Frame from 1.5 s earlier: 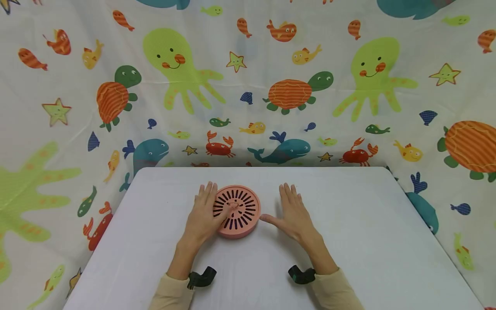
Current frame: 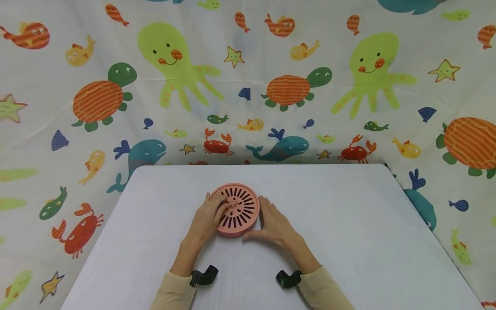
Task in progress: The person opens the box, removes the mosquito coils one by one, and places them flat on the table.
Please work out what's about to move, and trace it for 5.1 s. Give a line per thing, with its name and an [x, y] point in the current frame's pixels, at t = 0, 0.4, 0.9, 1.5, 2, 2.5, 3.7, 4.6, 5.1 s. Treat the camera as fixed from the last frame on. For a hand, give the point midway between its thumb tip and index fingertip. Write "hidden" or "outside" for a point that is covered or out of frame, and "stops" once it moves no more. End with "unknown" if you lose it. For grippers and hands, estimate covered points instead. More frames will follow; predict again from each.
round pink slotted lid: [235, 207] [235, 207] [234, 207] [233, 206] [232, 205] [231, 205] [214, 199] [196, 198] [186, 199]
left hand: [223, 202] [224, 203] [225, 202] [224, 201] [223, 200] [222, 200] [204, 195] [185, 195] [174, 196]

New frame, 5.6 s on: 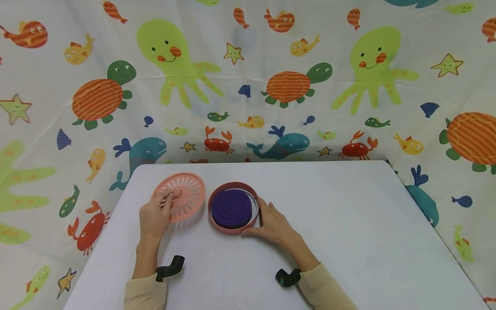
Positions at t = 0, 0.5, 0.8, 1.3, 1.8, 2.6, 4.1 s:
round pink slotted lid: [179, 196] [175, 199] [174, 200] [172, 203] stops
left hand: [166, 193] [162, 196] [161, 197] [160, 199] [160, 201] [161, 202] [158, 193]

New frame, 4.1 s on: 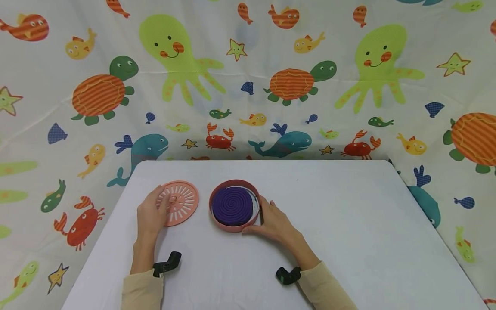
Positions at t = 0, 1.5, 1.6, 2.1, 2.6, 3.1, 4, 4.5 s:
left hand: [160, 191] [203, 196] stops

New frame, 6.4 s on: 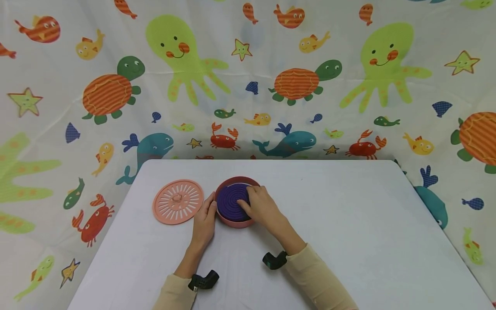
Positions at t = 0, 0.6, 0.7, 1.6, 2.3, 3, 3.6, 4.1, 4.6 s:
purple mosquito coil: [236, 202] [235, 200] [235, 200] [235, 200] [236, 200] [235, 199] [238, 196] [247, 188] [259, 180]
right hand: [238, 195] [239, 193] [239, 193] [241, 192] [240, 195] [241, 194] [245, 190] [255, 183] [267, 177]

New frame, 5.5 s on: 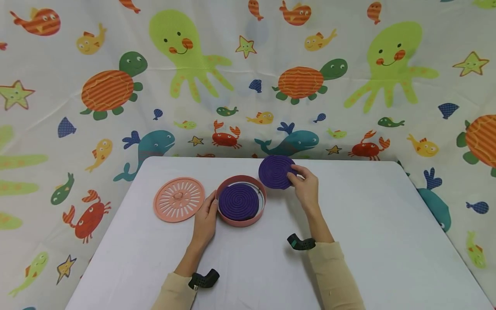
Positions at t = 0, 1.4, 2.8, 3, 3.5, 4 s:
right hand: [286, 170] [292, 173] [293, 176] [293, 177] [294, 178] [291, 173]

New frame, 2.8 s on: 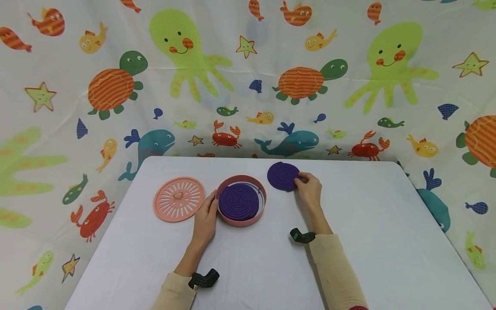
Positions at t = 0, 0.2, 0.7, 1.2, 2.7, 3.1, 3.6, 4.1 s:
right hand: [293, 176] [293, 177] [294, 178] [291, 173] [270, 171] [260, 176] [251, 184] [247, 190]

